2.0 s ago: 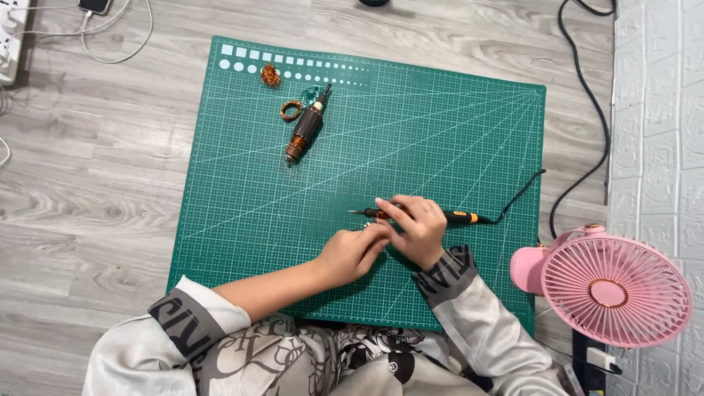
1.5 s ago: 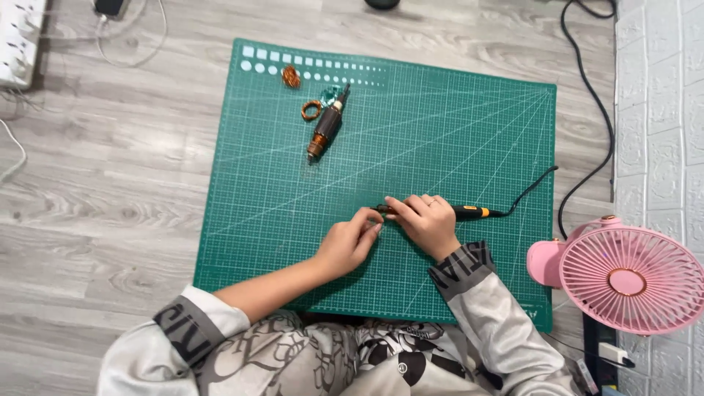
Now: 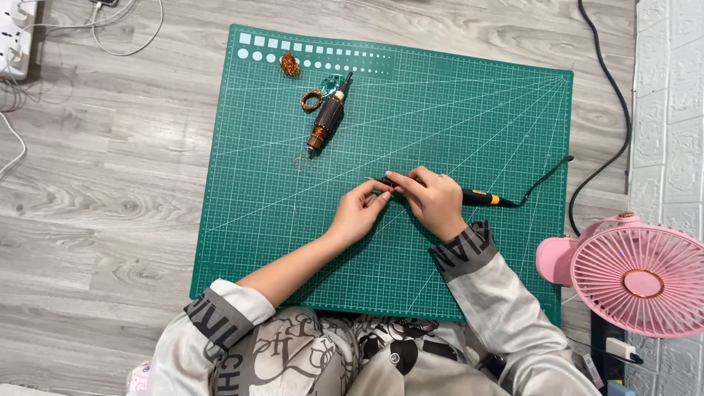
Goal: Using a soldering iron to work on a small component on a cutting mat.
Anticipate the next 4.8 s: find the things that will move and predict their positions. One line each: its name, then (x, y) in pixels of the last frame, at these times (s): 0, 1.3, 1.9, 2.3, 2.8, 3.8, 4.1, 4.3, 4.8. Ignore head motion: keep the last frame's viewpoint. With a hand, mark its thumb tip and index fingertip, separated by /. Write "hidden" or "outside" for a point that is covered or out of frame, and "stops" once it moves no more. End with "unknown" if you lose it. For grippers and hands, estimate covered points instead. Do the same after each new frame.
black and orange soldering iron wrapped with copper wire: (438, 192) (433, 193) (428, 181) (428, 182) (423, 178) (420, 198) (415, 191) (412, 190) (407, 193)
left hand: (387, 195)/(392, 192) (392, 199)/(395, 183) (383, 191)/(385, 180) (383, 190)/(384, 180) (376, 185)/(376, 177) (381, 200)/(380, 192) (379, 198)/(377, 186) stops
right hand: (397, 184)/(392, 174) (399, 200)/(391, 184) (428, 195)/(411, 199) (429, 199)/(419, 212) (408, 183)/(417, 162) (407, 207)/(416, 188) (401, 198)/(413, 179) (399, 197)/(407, 177) (389, 203)/(401, 175)

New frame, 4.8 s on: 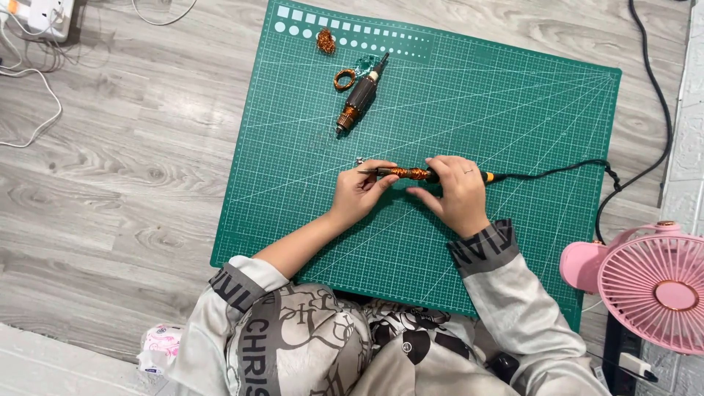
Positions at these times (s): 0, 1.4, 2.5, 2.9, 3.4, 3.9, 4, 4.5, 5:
black and orange soldering iron wrapped with copper wire: (432, 175) (457, 168) (477, 172) (477, 163) (483, 168) (495, 160) (490, 162) (458, 180) (455, 184)
left hand: (398, 176)/(398, 166) (439, 139)/(427, 154) (453, 152)/(463, 132) (456, 142)/(456, 129) (457, 149)/(458, 147) (443, 149)/(444, 161) (437, 143)/(438, 156) (432, 140)/(429, 154) (428, 145)/(417, 146)
right hand: (412, 185)/(427, 157) (440, 176)/(456, 159) (452, 180)/(472, 171) (459, 175)/(478, 151) (472, 177)/(478, 158) (495, 171)/(492, 157) (494, 171)/(482, 162) (442, 192)/(460, 175) (441, 195)/(452, 178)

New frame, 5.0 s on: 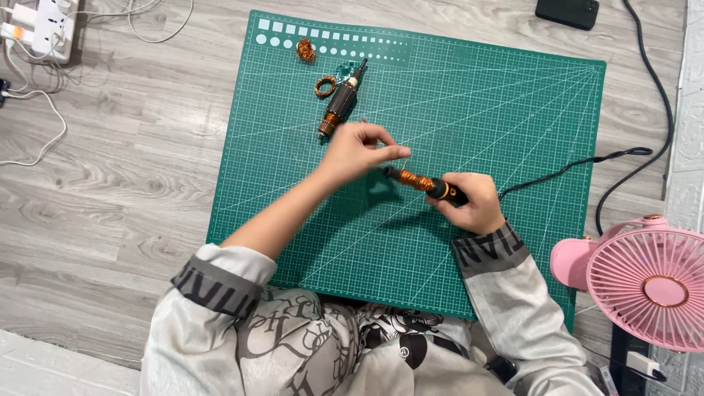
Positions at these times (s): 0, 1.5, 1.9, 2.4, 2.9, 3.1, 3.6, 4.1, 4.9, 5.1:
black and orange soldering iron wrapped with copper wire: (439, 189) (420, 202) (444, 163) (430, 192) (459, 157) (480, 161) (444, 195) (425, 196) (444, 187) (441, 191)
left hand: (406, 153)/(395, 154) (359, 178)/(347, 168) (387, 164)/(384, 158) (368, 165)/(363, 164) (392, 163)/(394, 156) (386, 152)/(390, 161) (384, 172)/(382, 185) (376, 151)/(368, 155) (398, 174)/(398, 190) (388, 163)/(384, 170)
right hand: (425, 200)/(436, 183) (410, 211)/(424, 192) (430, 171)/(452, 168) (417, 200)/(439, 186) (439, 162)/(467, 159) (459, 166)/(479, 161) (426, 204)/(448, 188) (416, 206)/(433, 187) (431, 200)/(448, 182) (428, 204)/(445, 183)

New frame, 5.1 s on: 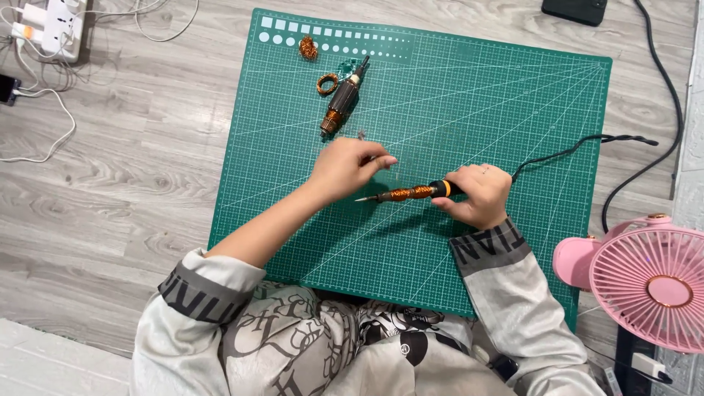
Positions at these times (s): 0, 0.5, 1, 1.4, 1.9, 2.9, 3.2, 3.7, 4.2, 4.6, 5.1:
black and orange soldering iron wrapped with copper wire: (442, 189) (454, 166) (469, 173) (430, 183) (461, 154) (441, 152) (450, 158) (421, 187) (430, 165) (443, 169) (417, 189)
left hand: (389, 161)/(386, 168) (397, 177)/(401, 180) (401, 178)/(402, 195) (374, 172)/(368, 169) (384, 163)/(390, 172) (383, 166)/(376, 165) (376, 163)/(379, 171) (361, 153)/(350, 154) (384, 185)/(383, 184) (373, 170)/(373, 187) (370, 155)/(349, 158)
right hand: (430, 202)/(447, 181) (431, 175)/(458, 164) (451, 184)/(464, 171) (415, 186)/(440, 178) (446, 165)/(462, 154) (433, 159)/(443, 144) (430, 161)/(448, 154) (411, 188)/(421, 170) (421, 167)/(432, 150) (422, 167)/(441, 165) (403, 197)/(419, 179)

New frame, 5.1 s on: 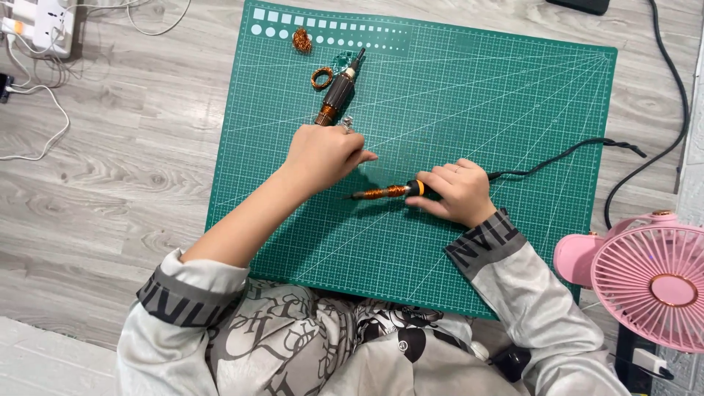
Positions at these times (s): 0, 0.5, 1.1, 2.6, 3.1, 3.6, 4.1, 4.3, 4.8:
black and orange soldering iron wrapped with copper wire: (419, 188) (456, 155) (448, 197) (522, 170) (473, 195) (470, 186) (468, 184) (467, 183) (430, 196)
left hand: (371, 154)/(349, 157) (394, 181)/(394, 188) (374, 166)/(361, 159) (286, 105)/(296, 145) (261, 87)/(277, 111) (268, 121)/(279, 113) (355, 147)/(385, 120) (411, 192)/(418, 203) (394, 185)/(380, 189)
right hand: (406, 196)/(421, 178) (434, 162)/(455, 153) (430, 206)/(446, 187) (528, 186)/(508, 164) (466, 215)/(471, 191) (459, 205)/(461, 175) (455, 198)/(459, 174) (455, 198)/(460, 172) (415, 207)/(434, 184)

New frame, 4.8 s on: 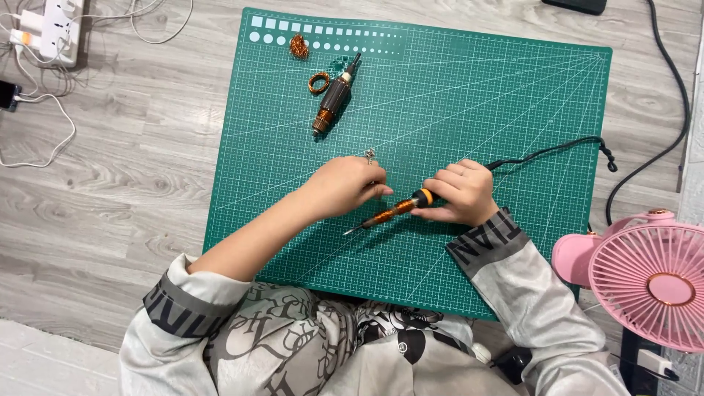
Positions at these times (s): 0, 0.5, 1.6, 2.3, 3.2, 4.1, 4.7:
black and orange soldering iron wrapped with copper wire: (424, 198) (429, 167) (459, 148) (458, 157) (458, 162) (476, 153) (471, 151)
left hand: (387, 188)/(374, 192) (380, 176)/(381, 169) (387, 204)/(395, 171) (393, 176)/(397, 142) (364, 131)/(346, 103) (389, 204)/(386, 207) (397, 219)/(399, 220)
right hand: (409, 209)/(428, 186) (414, 172)/(437, 158) (439, 148)/(457, 140) (438, 154)/(453, 139) (420, 154)/(415, 133) (441, 134)/(438, 118) (434, 138)/(434, 118)

